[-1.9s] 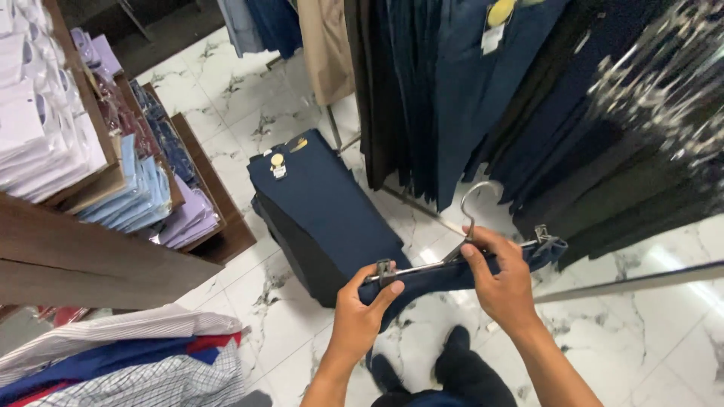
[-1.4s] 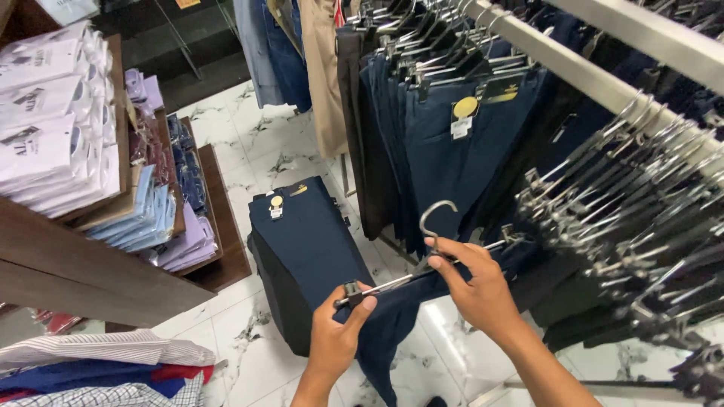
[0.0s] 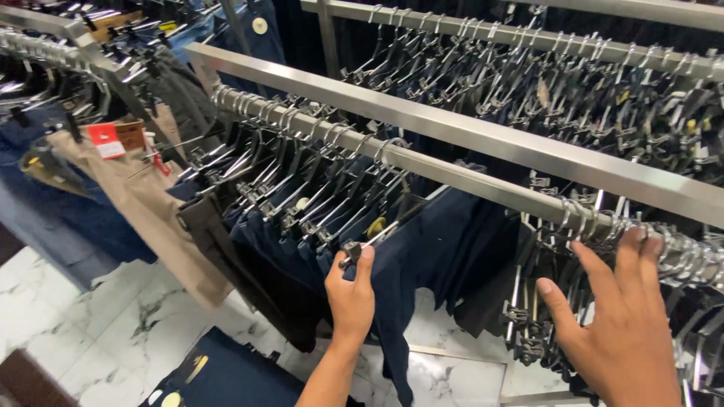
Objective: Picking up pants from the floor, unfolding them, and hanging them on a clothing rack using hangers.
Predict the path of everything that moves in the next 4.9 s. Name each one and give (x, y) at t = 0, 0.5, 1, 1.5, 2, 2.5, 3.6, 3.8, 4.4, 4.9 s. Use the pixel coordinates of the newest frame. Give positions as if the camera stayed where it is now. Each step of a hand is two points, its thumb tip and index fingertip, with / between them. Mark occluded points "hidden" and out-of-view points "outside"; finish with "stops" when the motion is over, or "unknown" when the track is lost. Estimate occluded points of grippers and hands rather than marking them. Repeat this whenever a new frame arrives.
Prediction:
navy blue pants: (416, 251) (388, 245) (392, 250) (386, 276) (393, 290) (400, 293) (425, 388) (417, 398) outside outside
metal clip hanger: (409, 206) (390, 200) (411, 206) stops
left hand: (365, 250)/(370, 248) (360, 245)/(358, 238) (381, 302)/(372, 297) (350, 327)/(352, 351) (340, 334)/(345, 338) (334, 345)/(344, 358) outside outside outside outside
right hand: (546, 294)/(578, 247) (547, 298)/(570, 252) (403, 377)/(394, 364) (439, 335)/(435, 336) (434, 319)/(428, 335) (431, 341)/(432, 371) outside outside outside outside

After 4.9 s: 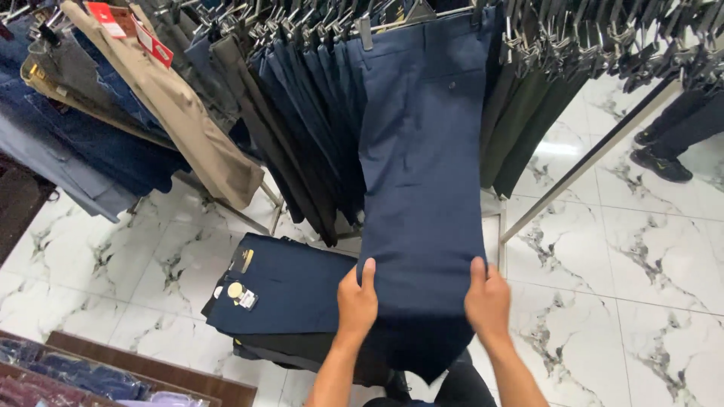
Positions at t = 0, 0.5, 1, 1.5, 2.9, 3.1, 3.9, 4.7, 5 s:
left hand: (369, 261)/(379, 279) (365, 270)/(383, 273) (388, 302)/(390, 301) (356, 277)/(353, 308) (374, 285)/(388, 304) (364, 272)/(365, 299) (376, 296)/(384, 299) (371, 287)/(372, 306) (365, 278)/(364, 299)
right hand: (479, 260)/(476, 285) (459, 264)/(445, 268) (467, 292)/(465, 318) (476, 283)/(477, 313) (456, 283)/(451, 308) (467, 278)/(469, 307) (449, 287)/(442, 286) (469, 289)/(461, 310) (472, 284)/(465, 308)

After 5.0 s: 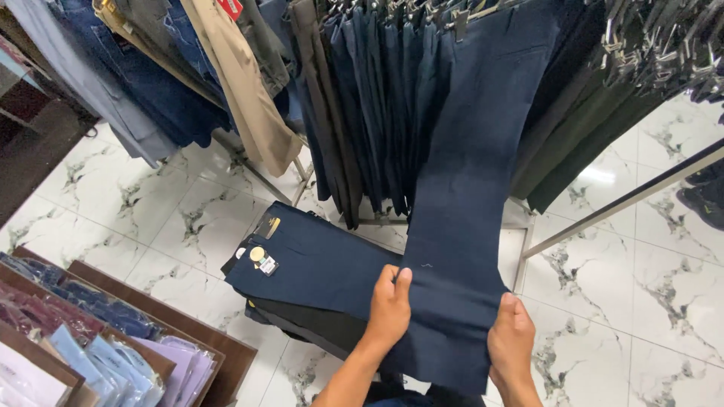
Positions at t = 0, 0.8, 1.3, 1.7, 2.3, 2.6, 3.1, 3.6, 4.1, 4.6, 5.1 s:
navy blue pants: (464, 192) (466, 189) (471, 192) (481, 182) (522, 210) (531, 213) (549, 225) (540, 224) (543, 224) (512, 196) (481, 160)
left hand: (404, 268)/(399, 288) (395, 275)/(396, 302) (423, 287)/(431, 291) (452, 316)/(445, 341) (506, 380)/(506, 398) (518, 386)/outside (516, 401)/outside outside (524, 400)/outside (499, 361)/(479, 394) (447, 321)/(445, 342)
right hand: (514, 295)/(502, 318) (490, 303)/(478, 329) (504, 292)/(493, 318) (497, 327)/(496, 375) (583, 366)/(596, 399) (584, 358)/(608, 393) (617, 376)/(635, 406) (589, 384)/outside (607, 377)/outside (567, 357)/(601, 392) (513, 282)/(525, 306)

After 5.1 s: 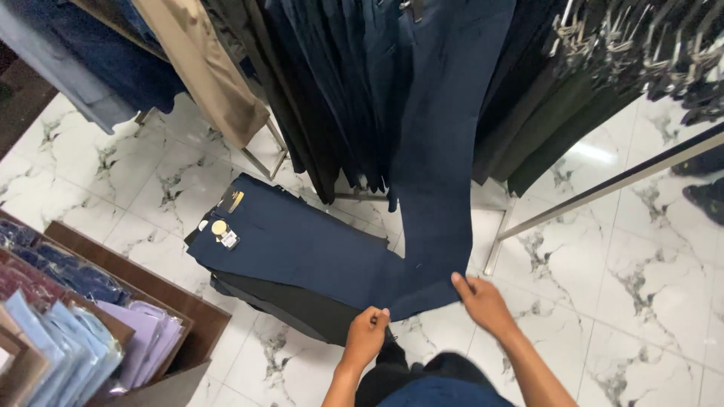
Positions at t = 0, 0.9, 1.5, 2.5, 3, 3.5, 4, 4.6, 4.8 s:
navy blue pants: (437, 147) (460, 45) (482, 61) (462, 99) (458, 100) (446, 131) (441, 142) (440, 163) (439, 168)
left hand: (386, 309)/(381, 330) (427, 87)/(405, 74) (502, 78)/(499, 74) (416, 97)/(410, 104) (393, 95)/(375, 117) (371, 161)/(382, 173) (380, 199)/(374, 187) (363, 199)/(359, 228) (354, 195)/(351, 203)
right hand: (454, 275)/(464, 299) (419, 127)/(410, 123) (456, 111)/(460, 114) (507, 120)/(499, 128) (503, 131)/(495, 146) (488, 188)/(478, 196) (443, 219)/(438, 226) (460, 228)/(444, 253) (461, 228)/(457, 229)

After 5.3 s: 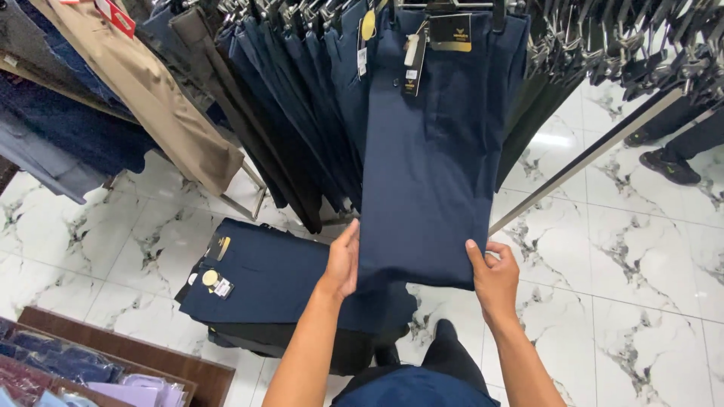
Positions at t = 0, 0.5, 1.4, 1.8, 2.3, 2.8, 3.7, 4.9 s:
navy blue pants: (430, 170) (417, 176) (418, 184) (413, 197) (411, 193) (416, 199) (434, 220) (437, 281)
left hand: (359, 214)/(373, 213) (366, 221)/(375, 249) (374, 299)/(378, 292) (372, 273)/(373, 298) (373, 276)/(371, 301) (375, 298)/(387, 276) (419, 326)/(427, 338) (406, 398)/(408, 376)
right hand: (475, 246)/(486, 249) (458, 246)/(444, 273) (422, 285)/(432, 298) (452, 274)/(447, 296) (446, 275)/(439, 296) (454, 310)/(445, 295) (473, 311)/(470, 328) (502, 398)/outside

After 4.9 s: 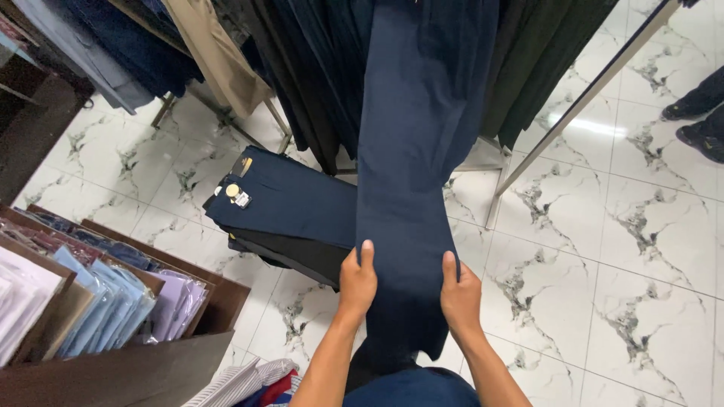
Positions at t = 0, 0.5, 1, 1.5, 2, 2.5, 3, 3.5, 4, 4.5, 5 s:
navy blue pants: (405, 153) (415, 140) (425, 144) (423, 143) (426, 145) (425, 147) (426, 144) (426, 141) (421, 138) (420, 127) (426, 99)
left hand: (367, 242)/(376, 240) (372, 230)/(377, 255) (393, 273)/(397, 267) (385, 264)/(395, 268) (406, 287)/(416, 279) (392, 274)/(391, 297) (400, 277)/(413, 297) (392, 270)/(392, 292) (380, 263)/(388, 297) (380, 258)/(379, 284) (400, 224)/(381, 245)
right hand: (449, 252)/(454, 284) (464, 250)/(453, 278) (448, 273)/(439, 274) (464, 260)/(453, 280) (470, 255)/(454, 259) (448, 279)/(452, 309) (448, 275)/(452, 308) (466, 266)/(458, 296) (463, 266)/(456, 293) (468, 257)/(461, 292) (450, 229)/(453, 257)

